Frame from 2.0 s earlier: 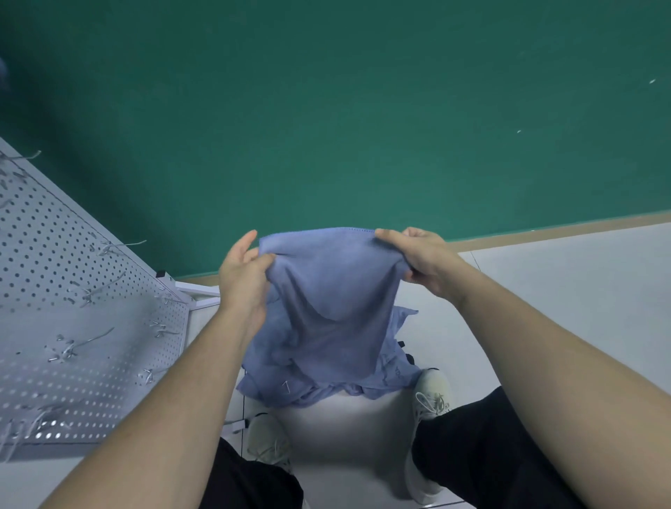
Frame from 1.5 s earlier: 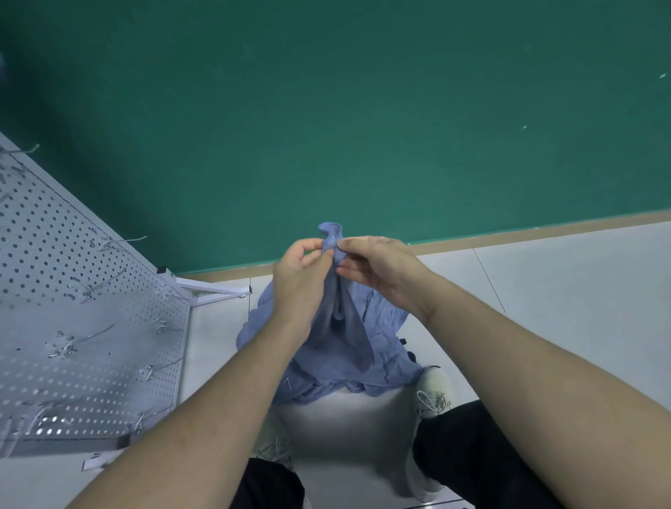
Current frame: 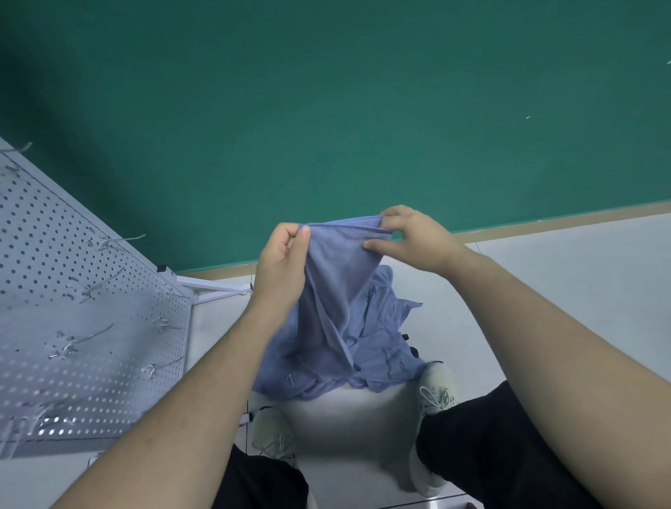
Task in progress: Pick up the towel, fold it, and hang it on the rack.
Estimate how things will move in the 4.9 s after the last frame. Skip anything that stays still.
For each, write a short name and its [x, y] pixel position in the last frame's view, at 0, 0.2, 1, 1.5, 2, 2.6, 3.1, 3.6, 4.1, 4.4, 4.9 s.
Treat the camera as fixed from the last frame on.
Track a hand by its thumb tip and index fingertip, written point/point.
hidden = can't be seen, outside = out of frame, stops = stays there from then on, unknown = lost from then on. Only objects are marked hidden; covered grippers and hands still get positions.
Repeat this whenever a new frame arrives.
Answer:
blue towel: [335, 278] [335, 274] [353, 155] [422, 124] [259, 206] [533, 176] [289, 297] [289, 264] [390, 309] [356, 282] [349, 331]
left hand: [305, 228]/[310, 243] [291, 223]/[296, 238] outside unknown
right hand: [365, 244]/[377, 248] [371, 233]/[394, 240] outside unknown

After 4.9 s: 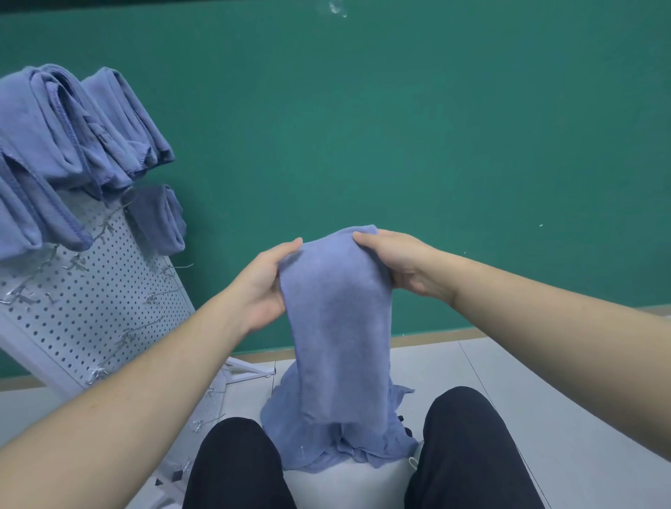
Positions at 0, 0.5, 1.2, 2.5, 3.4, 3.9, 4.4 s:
left hand: [308, 245]/[321, 251] [315, 270]/[312, 254] [308, 258]/[310, 248] [307, 239]/[307, 247] [326, 262]/[315, 266] [335, 254]/[334, 267] [334, 248]/[333, 249]
right hand: [355, 237]/[343, 243] [366, 262]/[357, 262] [362, 243]/[351, 235] [345, 232]/[356, 246] [349, 262]/[367, 263] [340, 265]/[339, 257] [349, 293]/[313, 268]

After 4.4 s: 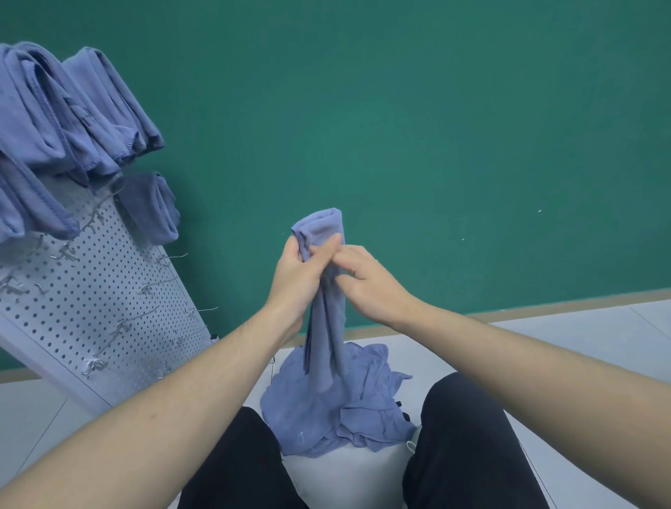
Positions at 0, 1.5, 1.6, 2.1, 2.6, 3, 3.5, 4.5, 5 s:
blue towel: [326, 299] [292, 292] [295, 306] [284, 290] [243, 284] [200, 241] [174, 199] [155, 209] [154, 210]
left hand: [329, 234]/[328, 235] [219, 250]/[238, 244] [209, 266]/[228, 256] [231, 266]/[218, 247] [245, 265]/[230, 266] [182, 226]/[184, 224] [145, 195]/[139, 187] [116, 184]/[119, 183] unknown
right hand: [345, 279]/[308, 254] [303, 300]/[314, 290] [299, 303]/[301, 285] [281, 281]/[268, 262] [247, 270]/[246, 265] [193, 210]/[189, 212] [156, 179]/[148, 173] [121, 168]/[126, 173] [142, 185]/[130, 184]

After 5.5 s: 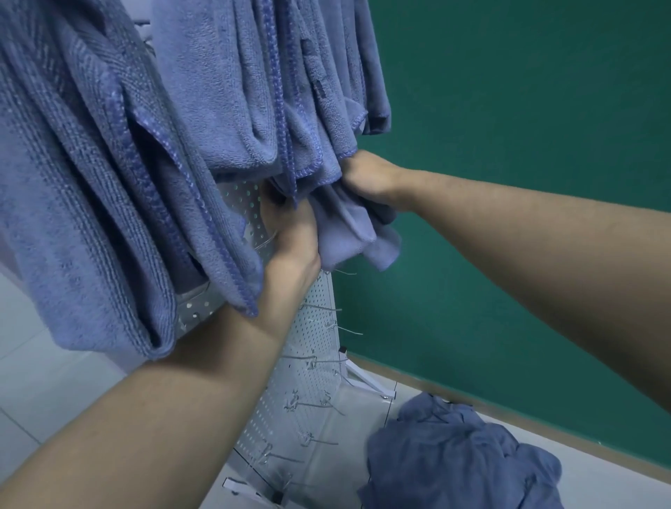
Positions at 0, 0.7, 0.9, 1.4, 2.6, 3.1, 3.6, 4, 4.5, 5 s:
blue towel: [348, 226] [338, 244] [331, 239] [322, 229] hidden hidden hidden hidden hidden hidden
blue towel with printed logo: hidden hidden hidden hidden outside outside outside outside [542, 492] outside
left hand: [300, 195]/[315, 197] [300, 234]/[288, 208] [306, 253]/[290, 211] [350, 304]/[317, 255] [491, 460]/[492, 465] [480, 495]/[465, 491] outside outside [506, 441]/[509, 446] [491, 431]/[487, 439]
right hand: [320, 161]/[319, 179] [305, 198]/[307, 206] [308, 228]/[315, 215] [340, 277]/[342, 271] [556, 475]/[554, 479] outside/[502, 504] [516, 507]/[514, 504] [533, 489]/[533, 485] [559, 445]/[582, 472] [617, 482]/[619, 487]

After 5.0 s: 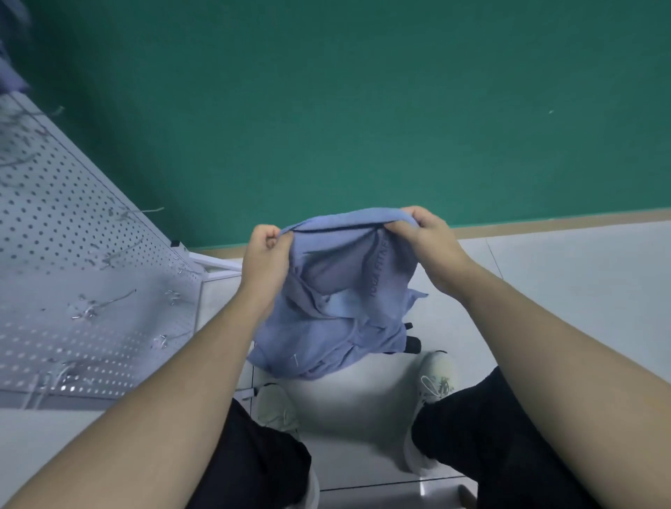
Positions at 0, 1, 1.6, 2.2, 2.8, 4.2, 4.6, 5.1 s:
blue towel with printed logo: [348, 268] [352, 270] [338, 278] [342, 279] [348, 283] [348, 279] [352, 281] [340, 272]
left hand: [289, 232]/[285, 239] [305, 219]/[298, 215] [261, 222]/[260, 227] [282, 226]/[280, 228] [346, 229]/[342, 235] [336, 230]/[341, 236] [339, 238]/[338, 245] [307, 222]/[310, 229]
right hand: [387, 223]/[389, 226] [369, 253]/[393, 253] [400, 255]/[413, 249] [409, 233]/[425, 234] [353, 223]/[359, 228] [364, 246]/[357, 226] [357, 248]/[371, 238] [382, 242]/[391, 243]

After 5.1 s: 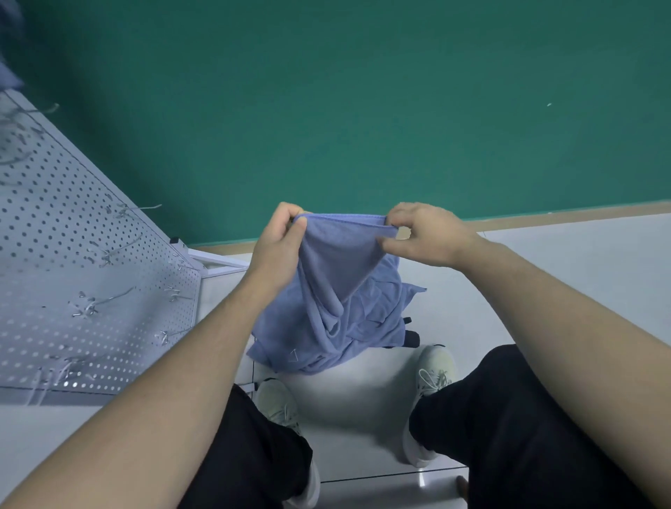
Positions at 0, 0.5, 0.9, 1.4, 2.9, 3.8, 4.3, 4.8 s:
blue towel with printed logo: [338, 268] [366, 234] [403, 192] [440, 215] [388, 284] [407, 330] [407, 291] [393, 306]
left hand: [304, 218]/[308, 226] [280, 131]/[285, 141] outside unknown
right hand: [379, 237]/[388, 238] [434, 160]/[442, 161] outside unknown

